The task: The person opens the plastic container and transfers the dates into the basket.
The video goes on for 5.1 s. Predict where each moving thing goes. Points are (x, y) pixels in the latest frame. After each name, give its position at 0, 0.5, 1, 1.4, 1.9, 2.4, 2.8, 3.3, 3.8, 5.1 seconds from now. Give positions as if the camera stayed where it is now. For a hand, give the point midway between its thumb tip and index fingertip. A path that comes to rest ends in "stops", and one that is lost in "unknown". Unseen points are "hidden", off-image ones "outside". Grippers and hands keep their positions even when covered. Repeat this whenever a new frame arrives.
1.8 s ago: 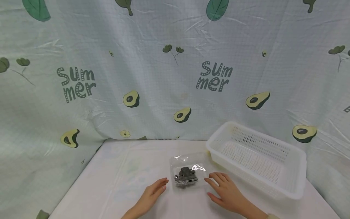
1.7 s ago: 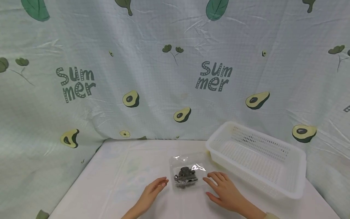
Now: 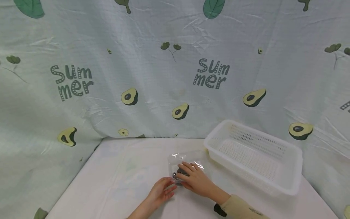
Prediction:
right hand: (176, 180) (175, 181) (172, 182) (171, 182) (173, 179) (173, 178) (173, 175) (174, 175) (175, 178) (203, 169)

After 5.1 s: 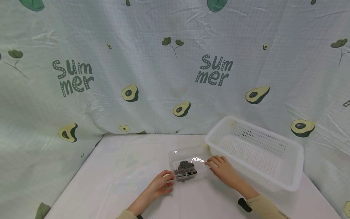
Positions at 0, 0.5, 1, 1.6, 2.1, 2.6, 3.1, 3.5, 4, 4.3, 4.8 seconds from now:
left hand: (172, 174) (171, 175) (172, 175) (168, 170) (167, 160) (169, 152) (176, 154) (181, 164) stops
right hand: (205, 165) (206, 158) (203, 146) (203, 139) (203, 135) (203, 133) (200, 140) (194, 149) (187, 161) (184, 164) (184, 167)

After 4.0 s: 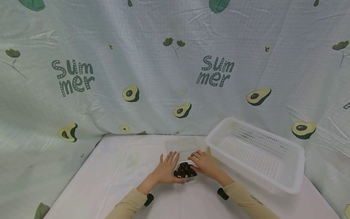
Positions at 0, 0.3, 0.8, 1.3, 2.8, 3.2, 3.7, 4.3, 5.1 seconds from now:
dark brown date: hidden hidden hidden hidden (189, 164) (198, 161) (220, 153) (243, 143) (245, 130)
right hand: (187, 163) (184, 166) (184, 169) (185, 168) (188, 164) (198, 160) (220, 151) (242, 143) (245, 130)

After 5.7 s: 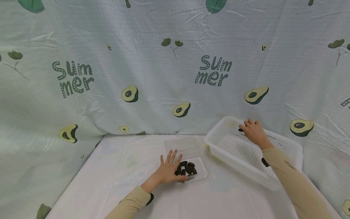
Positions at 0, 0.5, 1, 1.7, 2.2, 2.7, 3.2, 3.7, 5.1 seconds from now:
dark brown date: (241, 130) (243, 131) (241, 142) stops
right hand: (241, 130) (242, 131) (241, 132) (241, 131) (232, 133) (219, 140) (203, 151) (199, 157) (190, 165)

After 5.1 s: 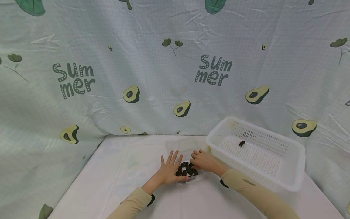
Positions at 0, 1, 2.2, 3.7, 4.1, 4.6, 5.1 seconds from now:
dark brown date: (192, 165) (192, 164) (198, 159) (242, 131) (247, 129) (251, 132) (249, 136)
right hand: (191, 165) (191, 164) (197, 158) (241, 131) (246, 129) (250, 132) (248, 135)

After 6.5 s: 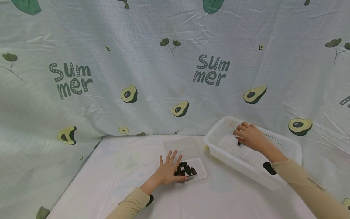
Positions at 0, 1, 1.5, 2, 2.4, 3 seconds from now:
right hand: (233, 137) (205, 156) (193, 159) (186, 161) (183, 164) (182, 166)

